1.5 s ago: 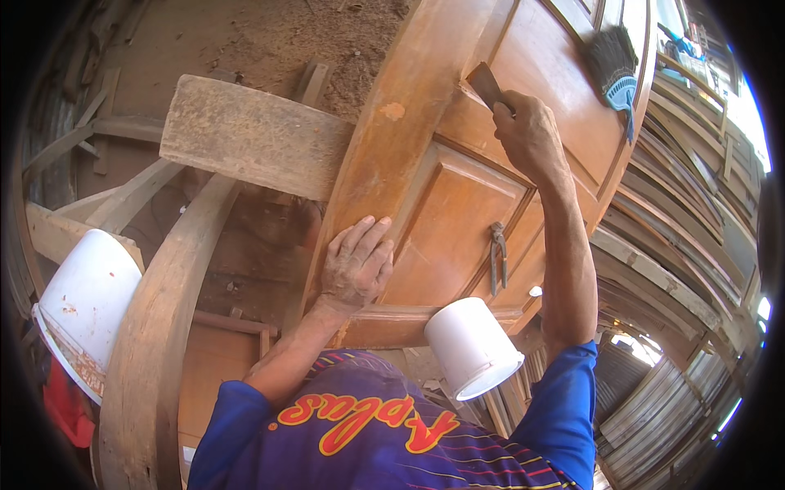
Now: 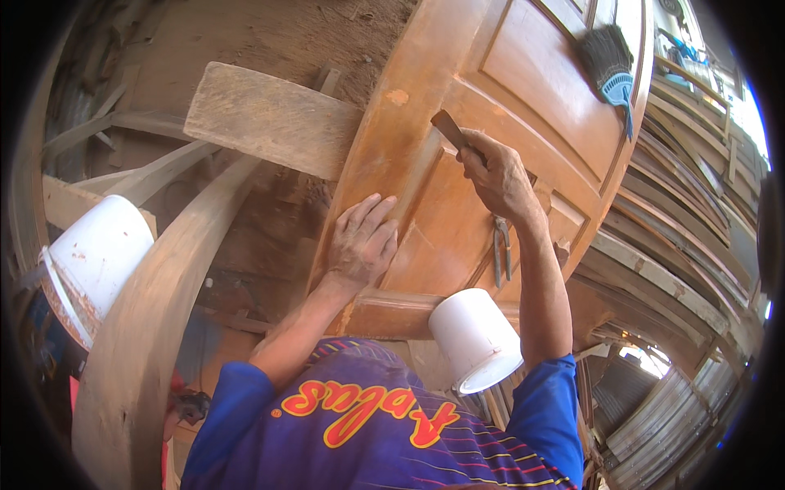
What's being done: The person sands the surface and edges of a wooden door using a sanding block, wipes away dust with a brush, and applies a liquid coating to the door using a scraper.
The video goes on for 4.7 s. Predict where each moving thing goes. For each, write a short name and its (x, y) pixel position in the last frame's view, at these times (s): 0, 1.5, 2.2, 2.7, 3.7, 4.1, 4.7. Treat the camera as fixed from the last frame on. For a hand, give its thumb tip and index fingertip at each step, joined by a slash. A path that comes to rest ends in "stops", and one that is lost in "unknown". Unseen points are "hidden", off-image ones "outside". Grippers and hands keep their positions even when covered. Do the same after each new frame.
metal putty scraper: (451, 131) (595, 398) (486, 421) (466, 411) (463, 432) (493, 412) (543, 375)
left hand: (390, 232)/(392, 223) (378, 188)/(388, 172) (365, 166)/(375, 140) (373, 187)/(384, 162) (454, 474)/(453, 439) (496, 454)/(485, 432) (545, 415)/(533, 397)
right hand: (469, 151)/(463, 138) (552, 398)/(548, 389) (475, 430)/(484, 422) (454, 424)/(462, 413) (456, 438)/(457, 431) (488, 418)/(487, 412) (539, 381)/(539, 374)

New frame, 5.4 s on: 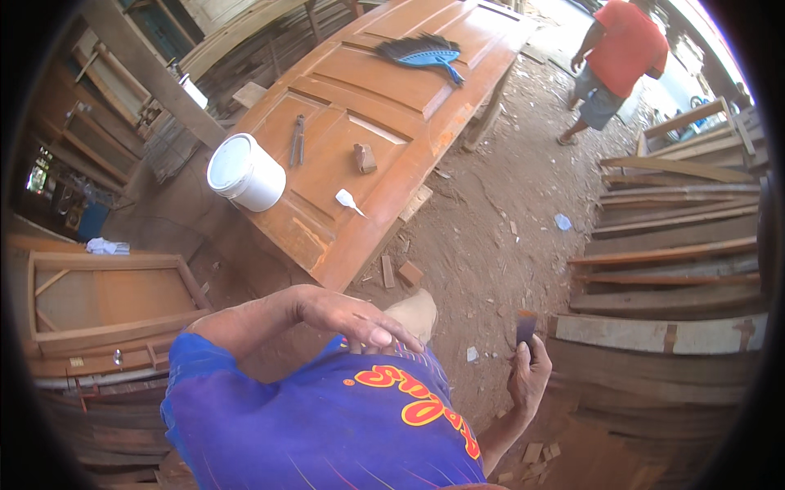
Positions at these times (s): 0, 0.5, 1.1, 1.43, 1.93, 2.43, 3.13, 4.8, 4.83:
metal putty scraper: (525, 331) (560, 231) (553, 137) (538, 83) (524, 50) (536, 40) (543, 28) (527, 23) (526, 23)
left hand: (383, 345)/(412, 349) (480, 192)/(495, 219) (444, 136)/(423, 122) (433, 136)/(411, 130) (426, 108)/(410, 107) (471, 53)/(460, 46) (473, 57)/(460, 49) unknown
right hand: (524, 345)/(523, 334) (564, 239)/(560, 234) (560, 143)/(554, 143) (548, 88)/(542, 89) (531, 54)/(526, 58) (544, 42)/(539, 47) (548, 29)/(543, 31) (531, 20)/(528, 27) (531, 21)/(527, 27)

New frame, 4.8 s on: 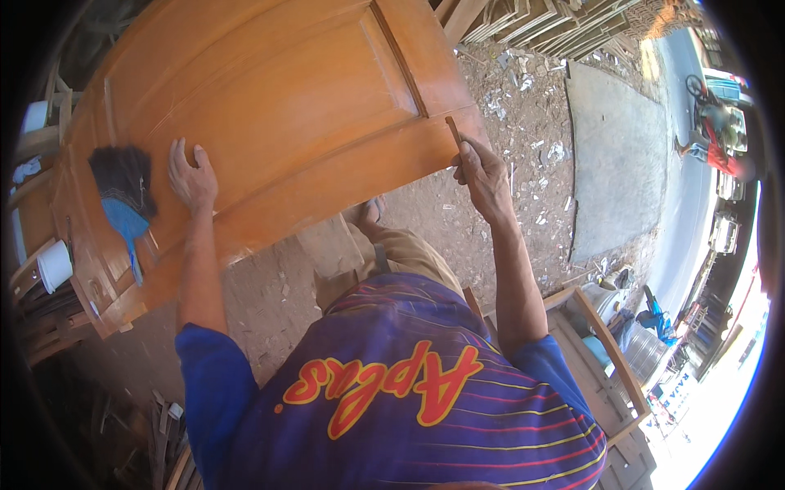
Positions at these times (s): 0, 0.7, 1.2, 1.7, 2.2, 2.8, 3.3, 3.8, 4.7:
metal putty scraper: (455, 134) (431, 131) (437, 129) (448, 129) (441, 130) (461, 122) (471, 157) (478, 169) (478, 117)
right hand: (467, 144)/(456, 138) (442, 150)/(443, 134) (442, 146)/(447, 131) (452, 144)/(458, 127) (447, 142)/(453, 129) (466, 137)/(472, 125) (468, 179)/(477, 155) (482, 190)/(485, 172) (487, 134)/(487, 116)

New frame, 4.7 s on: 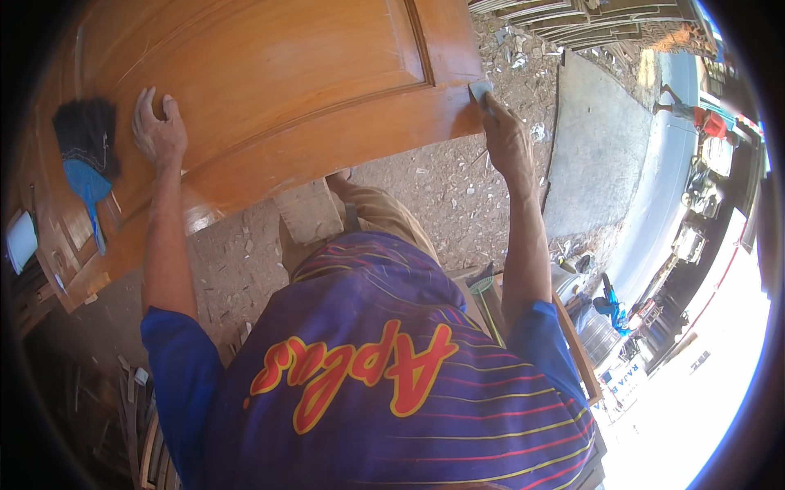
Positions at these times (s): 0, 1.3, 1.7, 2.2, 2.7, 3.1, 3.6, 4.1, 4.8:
metal putty scraper: (481, 93) (445, 96) (437, 115) (442, 143) (444, 154) (311, 198) (184, 213) (136, 259) (119, 252)
left hand: (167, 96)/(152, 86) (167, 97)/(153, 88) (165, 97)/(151, 87) (165, 100)/(150, 92) (159, 109)/(149, 98) (261, 269)/(258, 260) (244, 314)/(246, 312) (229, 307)/(228, 304) (80, 303)/(81, 298)
right hand: (488, 112)/(489, 94) (448, 118)/(449, 101) (445, 132)/(446, 114) (431, 169)/(451, 138) (432, 184)/(450, 155) (317, 222)/(319, 198) (200, 244)/(205, 222) (147, 269)/(148, 252) (122, 267)/(131, 261)

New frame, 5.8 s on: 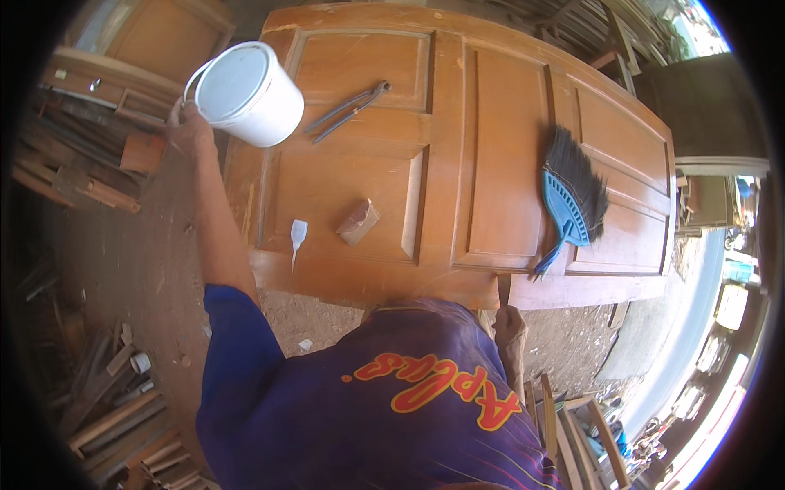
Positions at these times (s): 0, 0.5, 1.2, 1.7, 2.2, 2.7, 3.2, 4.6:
metal putty scraper: (504, 292) (503, 283) (528, 301) (573, 213) (556, 111) (523, 57) (519, 44) (513, 39)
white lidded plastic bucket: (249, 94) (253, 94) (314, 128) (521, 157) (495, 175) stops
left hand: (187, 101)/(180, 98) (186, 80)/(197, 71) (196, 48)/(231, 54) (431, 103)/(462, 133) (410, 132)/(425, 150) (403, 119)/(386, 112) (407, 120)/(399, 107) (409, 123)/(401, 108)
right hand: (503, 310)/(500, 312) (503, 305)/(501, 304) (519, 319)/(520, 315) (574, 239)/(577, 227) (565, 132)/(563, 122) (532, 71)/(527, 63) (524, 52)/(520, 51) (522, 50)/(524, 54)

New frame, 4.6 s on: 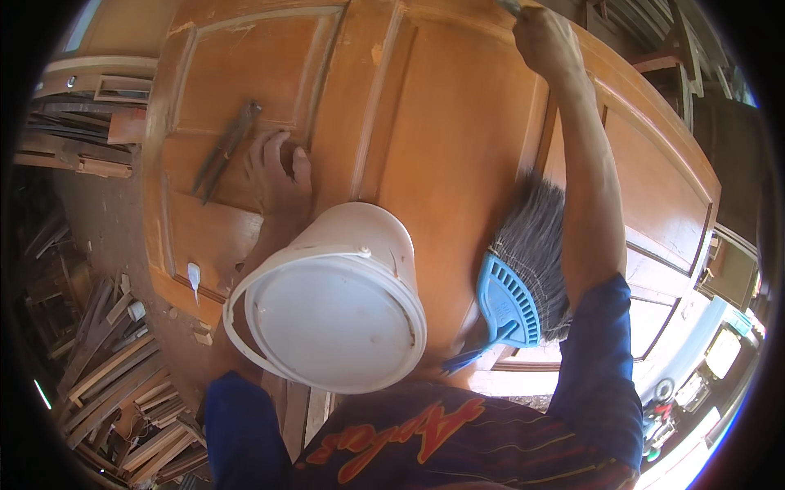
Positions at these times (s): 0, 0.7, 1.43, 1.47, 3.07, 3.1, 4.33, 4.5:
metal putty scraper: (512, 7) (517, 11) (513, 20) (515, 17) outside outside (479, 0) (554, 30)
right hand: (525, 27)/(529, 34) (527, 31)/(532, 37) (523, 26)/(525, 30) (525, 25)/(526, 29) (518, 15)/(518, 18) (520, 10)/(520, 10) (492, 22)/(507, 27) (550, 44)/(564, 55)

